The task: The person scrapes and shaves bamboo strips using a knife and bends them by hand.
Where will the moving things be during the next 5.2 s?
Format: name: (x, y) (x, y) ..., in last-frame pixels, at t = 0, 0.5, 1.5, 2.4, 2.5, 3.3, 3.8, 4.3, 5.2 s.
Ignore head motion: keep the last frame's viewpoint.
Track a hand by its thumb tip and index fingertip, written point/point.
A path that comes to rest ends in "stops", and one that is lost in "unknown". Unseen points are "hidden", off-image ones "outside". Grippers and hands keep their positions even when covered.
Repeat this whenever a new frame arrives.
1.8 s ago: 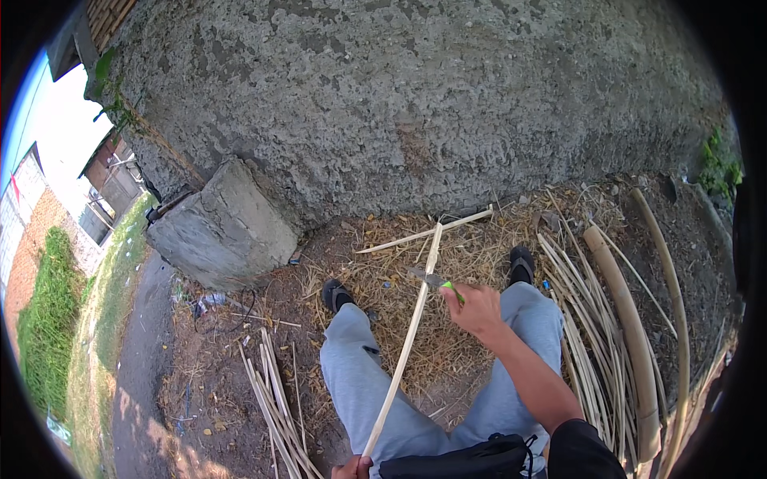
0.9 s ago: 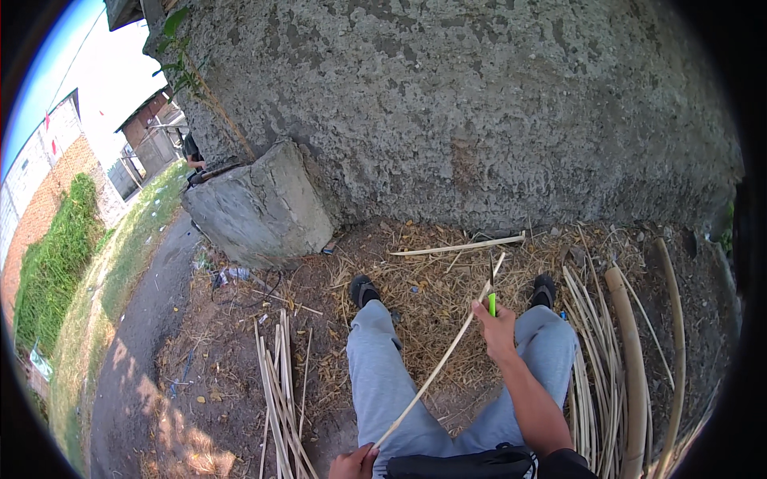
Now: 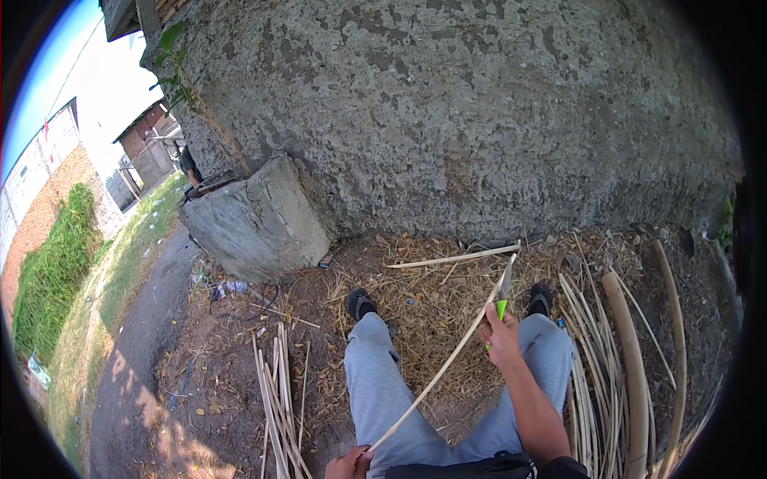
green-handled knife: (503, 301) (504, 297) (497, 303) (492, 305) (488, 306) (495, 305) (483, 313) (505, 296) (480, 315)
long flat bamboo strip: (451, 359) (436, 346) (446, 354) (426, 354) (426, 353) (418, 365) (421, 360) (401, 365) (461, 177)
left hand: (365, 456)/(366, 453) (326, 428)/(323, 431) (353, 447)/(348, 439) (350, 448)/(355, 455) (348, 449)/(354, 454) (344, 460)/(347, 468) (351, 461)/(350, 478) (332, 462)/(332, 475) (412, 325)/(394, 292)
right hand: (491, 305)/(481, 315) (490, 308)/(482, 314) (479, 313)/(476, 318) (498, 309)/(498, 314) (492, 313)/(492, 315) (498, 304)/(496, 313) (485, 321)/(488, 320) (508, 301)/(509, 311) (463, 309)/(465, 311)

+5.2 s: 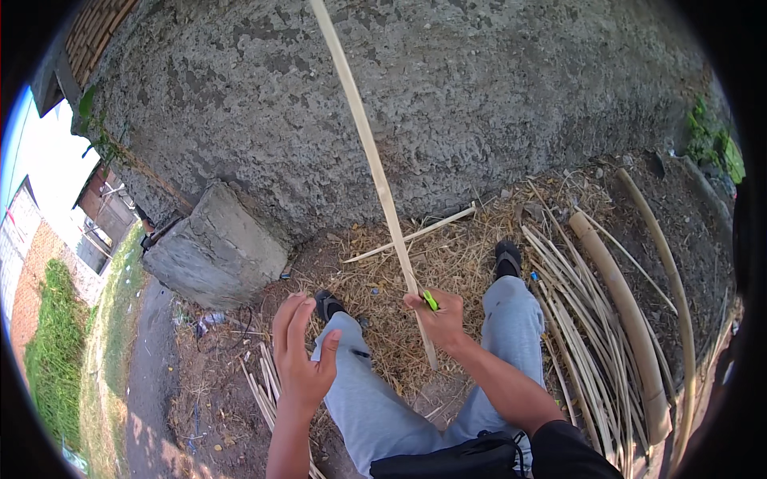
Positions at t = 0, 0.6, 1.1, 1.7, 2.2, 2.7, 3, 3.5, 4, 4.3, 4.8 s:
green-handled knife: (429, 299) (471, 262) (469, 261) (419, 299) (396, 331) (397, 335) (394, 331) (384, 335) (383, 337) (413, 287) (381, 353)
long flat bamboo strip: (374, 162) (482, 201) (464, 210) (414, 179) (410, 202) (408, 200) (400, 205) (387, 206) (383, 205) (416, 223) (404, 207)
left hand: (340, 332)/(312, 303) (426, 343)/(408, 327) (422, 359)/(435, 363) (383, 339)/(395, 345) (377, 344)/(386, 351) (379, 344)/(386, 351) (377, 343)/(386, 351) (370, 347)/(377, 353) (370, 351)/(376, 356) (386, 374)/(392, 377) (373, 364)/(382, 372)
right hand: (408, 297)/(413, 298) (447, 261)/(445, 269) (449, 261)/(445, 272) (426, 309)/(424, 300) (407, 340)/(410, 327) (405, 343)/(409, 332) (403, 341)/(405, 332) (394, 342)/(398, 331) (392, 344)/(397, 332) (419, 297)/(423, 290) (393, 360)/(396, 347)

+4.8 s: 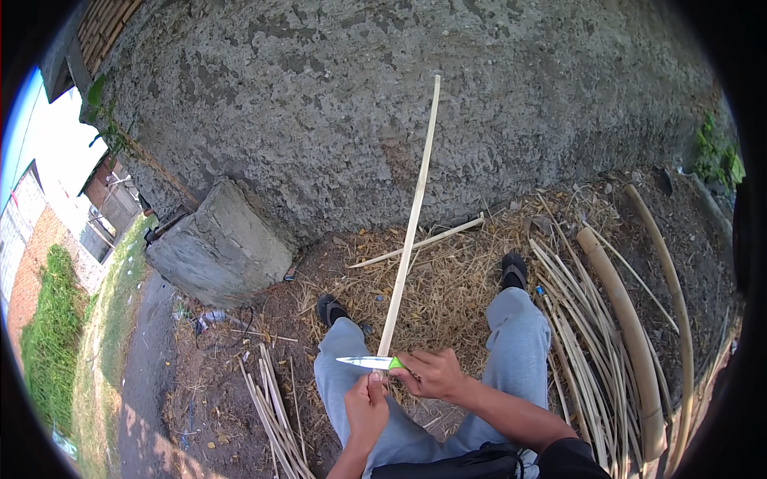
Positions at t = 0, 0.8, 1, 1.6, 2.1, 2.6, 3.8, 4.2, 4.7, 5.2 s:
green-handled knife: (385, 363) (380, 358) (377, 358) (391, 359) (384, 360) (380, 353) (434, 277) (396, 339) (386, 344) (385, 351)
long flat bamboo strip: (415, 217) (394, 224) (386, 227) (406, 230) (395, 232) (386, 240) (405, 294) (402, 281) (396, 286) (386, 276)
left hand: (375, 374)/(384, 382) (373, 376)/(380, 380) (373, 377)/(383, 382) (373, 387)/(384, 395) (368, 388)/(378, 394) (365, 394)/(373, 399) (364, 434)/(370, 442) (351, 428)/(357, 436) (349, 434)/(356, 442) (343, 444)/(352, 454)
right hand: (397, 371)/(400, 358) (387, 366)/(393, 354) (387, 366)/(392, 353) (406, 362)/(406, 347) (395, 368)/(399, 355) (397, 351)/(403, 341) (429, 302)/(432, 298) (406, 347)/(409, 336) (390, 359)/(398, 349) (397, 350)/(404, 342)

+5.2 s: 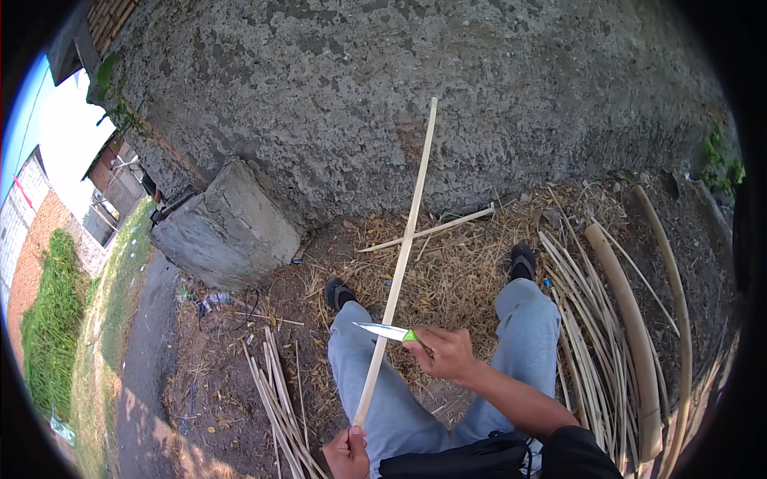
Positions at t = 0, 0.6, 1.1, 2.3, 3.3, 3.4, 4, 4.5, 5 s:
green-handled knife: (400, 334) (419, 301) (402, 341) (410, 325) (384, 365) (385, 363) (412, 306) (417, 301) (408, 324)
long flat bamboo strip: (403, 257) (411, 264) (402, 256) (426, 258) (422, 228) (422, 226) (420, 232) (420, 251) (423, 242)
left hand: (354, 429)/(362, 440) (361, 430)/(368, 441) (361, 421)/(370, 428) (364, 419)/(368, 430) (366, 380)/(367, 386) (368, 373)/(369, 380) (367, 382)/(366, 383) (362, 393)/(362, 397) (366, 392)/(364, 392)
right hand: (413, 333)/(419, 325) (422, 319)/(430, 311) (411, 348)/(418, 337) (418, 331)/(427, 320) (397, 366)/(402, 352) (395, 371)/(400, 355) (417, 321)/(426, 312) (420, 312)/(431, 305) (416, 334)/(426, 326)

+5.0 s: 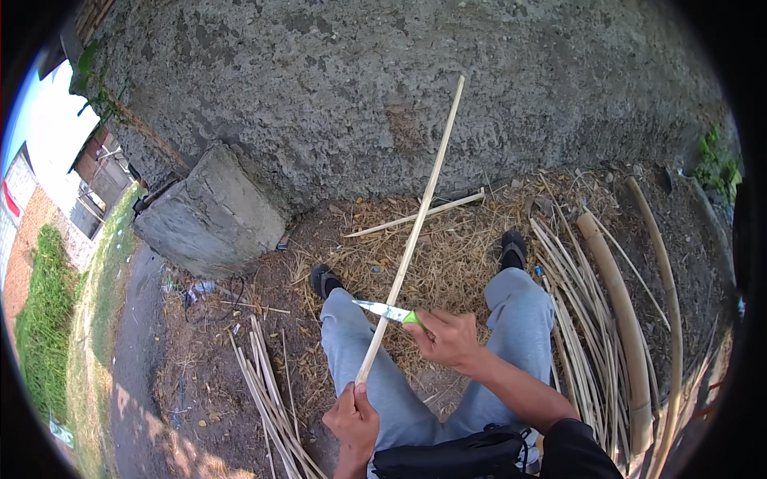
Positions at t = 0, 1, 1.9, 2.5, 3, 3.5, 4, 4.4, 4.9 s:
green-handled knife: (400, 315) (444, 248) (401, 323) (391, 342) (393, 329) (411, 299) (397, 322) (408, 304) (397, 316)
long flat bamboo strip: (416, 229) (419, 272) (399, 220) (400, 213) (406, 225) (407, 232) (408, 241) (409, 250) (397, 251)
left hand: (357, 386)/(354, 386) (342, 427)/(346, 430) (365, 383)/(380, 398) (367, 375)/(382, 388) (366, 386)/(379, 400) (363, 400)/(375, 412) (361, 410)/(368, 421) (350, 422)/(357, 430) (342, 430)/(350, 438)
right hand: (408, 326)/(419, 317) (446, 266)/(452, 263) (408, 334)/(417, 321) (399, 355)/(408, 341) (401, 346)/(408, 334) (414, 313)/(424, 304) (405, 331)/(415, 323) (416, 311)/(424, 305) (403, 325)/(413, 312)

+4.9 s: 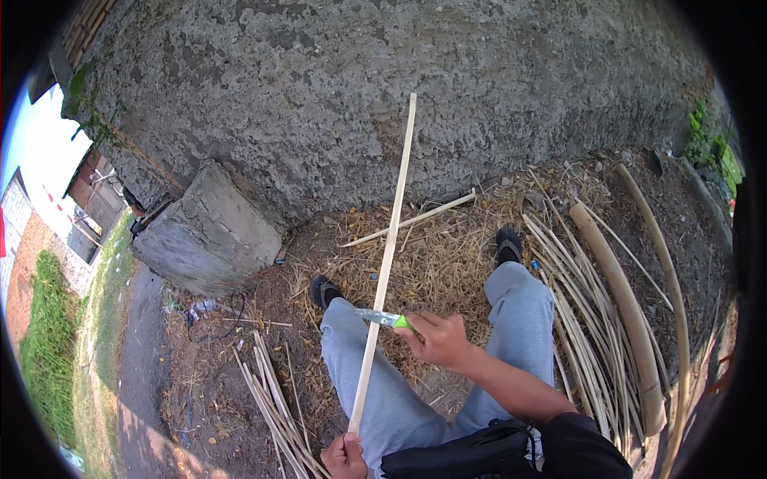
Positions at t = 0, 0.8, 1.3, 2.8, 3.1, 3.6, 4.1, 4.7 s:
green-handled knife: (393, 320) (459, 259) (503, 233) (491, 231) (483, 227) (452, 239) (431, 231) (452, 223)
long flat bamboo strip: (388, 257) (464, 235) (492, 242) (486, 233) (477, 233) (467, 209) (412, 216) (421, 243)
left hand: (349, 436)/(358, 443) (393, 385)/(387, 380) (284, 335)/(268, 324) (272, 397)/(280, 404) (233, 378)/(224, 369) (403, 333)/(379, 306) (361, 314)/(352, 309) (352, 328)/(347, 315)
right hand: (400, 328)/(409, 315) (436, 274)/(433, 277) (479, 247)/(477, 255) (472, 243)/(470, 253) (464, 238)/(462, 246) (431, 249)/(433, 248) (405, 245)/(406, 241) (425, 238)/(435, 238)

